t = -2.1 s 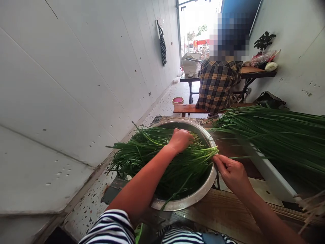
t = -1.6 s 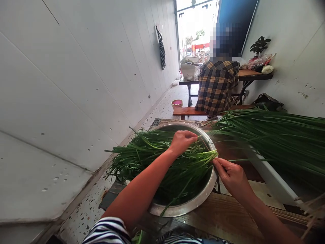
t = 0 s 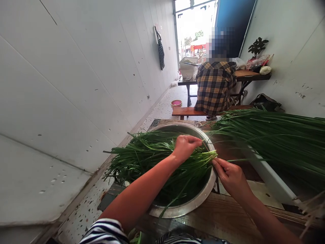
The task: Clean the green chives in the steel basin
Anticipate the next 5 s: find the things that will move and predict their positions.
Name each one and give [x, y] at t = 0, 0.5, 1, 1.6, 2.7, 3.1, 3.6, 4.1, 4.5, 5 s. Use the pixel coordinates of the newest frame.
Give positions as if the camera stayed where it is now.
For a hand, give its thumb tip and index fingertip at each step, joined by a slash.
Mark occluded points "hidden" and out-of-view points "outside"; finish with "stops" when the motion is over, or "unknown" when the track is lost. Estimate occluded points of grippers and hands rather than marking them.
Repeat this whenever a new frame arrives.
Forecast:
bunch of green chives: [193, 166] [195, 159] [194, 163] [193, 166] [184, 155] stops
left hand: [203, 144]/[204, 144] [197, 147]/[202, 145] [185, 194]/[186, 190] [179, 137]/[181, 134] [184, 129]/[186, 128] stops
right hand: [213, 162]/[210, 169] [217, 160]/[213, 156] [228, 148]/[221, 148] [212, 158]/[209, 164] [198, 142]/[199, 148] [198, 143]/[199, 149] stops

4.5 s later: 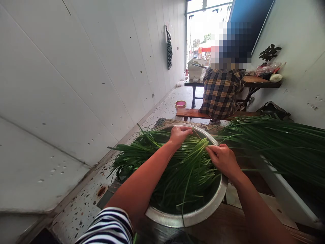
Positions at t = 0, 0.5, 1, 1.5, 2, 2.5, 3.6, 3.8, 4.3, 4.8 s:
left hand: [192, 130]/[193, 130] [192, 130]/[192, 129] [192, 130]/[192, 129] [193, 130]/[194, 129] [199, 135]/[201, 133] [192, 142]/[194, 142] [193, 133]/[194, 132] stops
right hand: [207, 148]/[207, 154] [206, 148]/[207, 156] [206, 148]/[208, 157] [207, 148]/[209, 157] [208, 146]/[209, 154] [213, 154]/[216, 163] [208, 151]/[209, 157] [208, 151]/[209, 158] [208, 151]/[210, 159] [208, 151]/[210, 160]

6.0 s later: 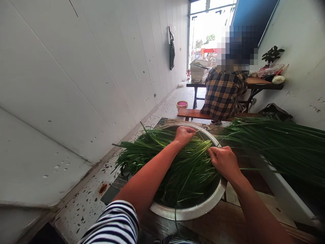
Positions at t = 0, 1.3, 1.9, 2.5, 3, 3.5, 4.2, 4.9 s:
bunch of green chives: [193, 161] [196, 149] [194, 168] [192, 161] stops
left hand: [195, 134]/[196, 132] [208, 148]/[211, 139] [177, 195]/[169, 189] [190, 140]/[192, 140] [194, 136]/[196, 135] [191, 138]/[191, 137] [195, 135]/[196, 134] [197, 133]/[196, 134]
right hand: [209, 149]/[211, 157] [223, 146]/[221, 146] [215, 151]/[216, 160] [211, 152]/[212, 158] [211, 151]/[212, 159] [210, 150]/[211, 158] stops

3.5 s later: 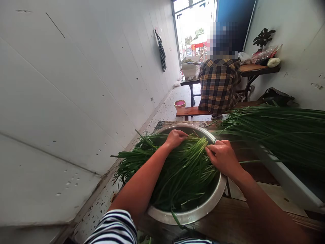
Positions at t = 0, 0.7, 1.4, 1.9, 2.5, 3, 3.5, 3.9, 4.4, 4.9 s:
bunch of green chives: [191, 159] [190, 159] [191, 159] [191, 159] [190, 159] [190, 158] [190, 159] [191, 159] [192, 158] [194, 153]
left hand: [187, 138]/[188, 136] [191, 134]/[191, 133] [191, 132]/[191, 133] [192, 132]/[192, 133] [191, 132]/[192, 133] [191, 132]/[191, 132] [191, 133]/[191, 133] [191, 133]/[192, 133] [195, 138]/[198, 137] [194, 136]/[198, 135]
right hand: [206, 148]/[209, 155] [205, 148]/[207, 156] [205, 148]/[207, 156] [205, 148]/[206, 156] [205, 148]/[206, 156] [205, 148]/[207, 156] [205, 148]/[207, 156] [205, 148]/[207, 156] [206, 147]/[207, 153] [216, 150]/[215, 152]

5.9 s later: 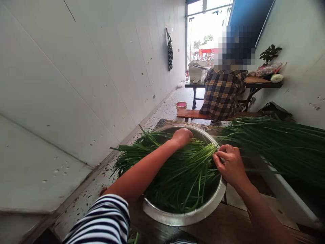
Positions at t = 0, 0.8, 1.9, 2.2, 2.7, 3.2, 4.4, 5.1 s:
left hand: [190, 139]/[193, 139] [196, 134]/[198, 134] [197, 133]/[197, 132] [197, 134]/[198, 132] [198, 135]/[199, 133] [200, 138]/[204, 136] [197, 133]/[196, 131] [199, 132]/[199, 129]

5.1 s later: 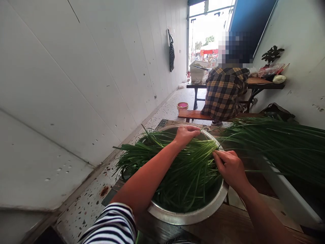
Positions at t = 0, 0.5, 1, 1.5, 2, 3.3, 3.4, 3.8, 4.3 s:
left hand: [201, 132]/[201, 130] [201, 133]/[201, 131] [200, 132]/[200, 130] [200, 132]/[200, 130] [201, 133]/[201, 131] [206, 139]/[208, 138] [206, 141]/[210, 140] [205, 142]/[207, 142] [207, 160]/[205, 155]
right hand: [213, 154]/[212, 159] [213, 154]/[211, 158] [213, 154]/[212, 158] [213, 155]/[211, 158] [213, 154]/[212, 159] [215, 152]/[215, 160] [215, 152]/[213, 158] [214, 153]/[212, 157] [225, 151]/[222, 148]

